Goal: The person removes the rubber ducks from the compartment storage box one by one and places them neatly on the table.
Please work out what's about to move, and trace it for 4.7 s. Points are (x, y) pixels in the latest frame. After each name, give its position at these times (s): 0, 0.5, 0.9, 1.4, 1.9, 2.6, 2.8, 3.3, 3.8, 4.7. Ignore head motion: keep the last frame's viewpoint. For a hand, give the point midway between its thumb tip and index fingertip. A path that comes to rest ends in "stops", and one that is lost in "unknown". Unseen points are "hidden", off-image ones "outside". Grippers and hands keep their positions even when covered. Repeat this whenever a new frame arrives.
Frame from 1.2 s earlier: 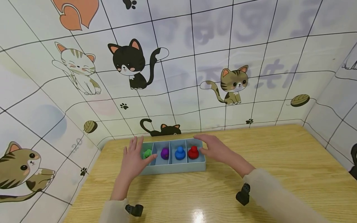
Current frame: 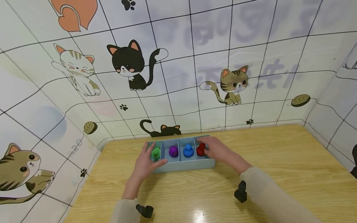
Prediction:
red rubber duck: (201, 150) (201, 150) (207, 151) (208, 152) (207, 152) (208, 151) (208, 151) (215, 144) (224, 142) (228, 151)
right hand: (203, 145) (208, 145) (208, 146) (209, 148) (208, 147) (207, 147) (207, 147) (213, 143) (223, 140) (228, 151)

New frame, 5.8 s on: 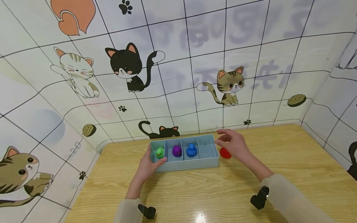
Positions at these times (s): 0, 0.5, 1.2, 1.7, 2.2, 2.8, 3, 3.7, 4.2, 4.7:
right hand: (218, 138) (195, 142) (190, 145) (194, 146) (190, 151) (193, 151) (192, 152) (192, 155) (192, 155) (194, 149)

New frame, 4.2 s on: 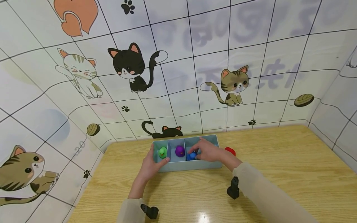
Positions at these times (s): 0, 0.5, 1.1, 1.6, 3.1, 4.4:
blue rubber duck: (192, 156) (194, 148) (197, 145) (207, 141) (243, 150) (245, 152)
right hand: (195, 155) (197, 149) (200, 147) (210, 141) (246, 150) (247, 147)

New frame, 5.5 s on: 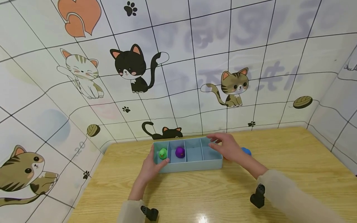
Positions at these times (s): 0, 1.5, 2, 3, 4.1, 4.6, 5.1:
right hand: (211, 142) (179, 148) (179, 147) (178, 151) stops

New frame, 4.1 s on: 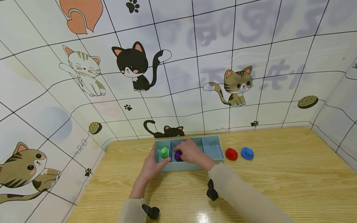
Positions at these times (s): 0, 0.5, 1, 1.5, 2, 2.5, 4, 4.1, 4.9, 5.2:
purple rubber duck: (178, 155) (177, 155) (177, 151) (179, 148) (194, 143) (214, 139) (259, 146) (260, 149) (262, 151) (262, 151)
right hand: (179, 154) (178, 154) (178, 151) (181, 148) (196, 142) (215, 139) (260, 146) (262, 148) (265, 147) (265, 150)

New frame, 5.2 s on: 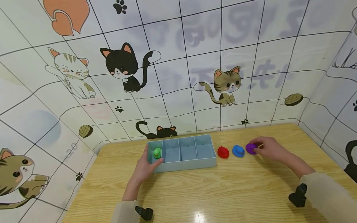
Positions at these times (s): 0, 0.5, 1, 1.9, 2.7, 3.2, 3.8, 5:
right hand: (255, 147) (256, 148) (240, 139) (190, 144) (160, 145) (154, 150) (155, 151) (156, 155)

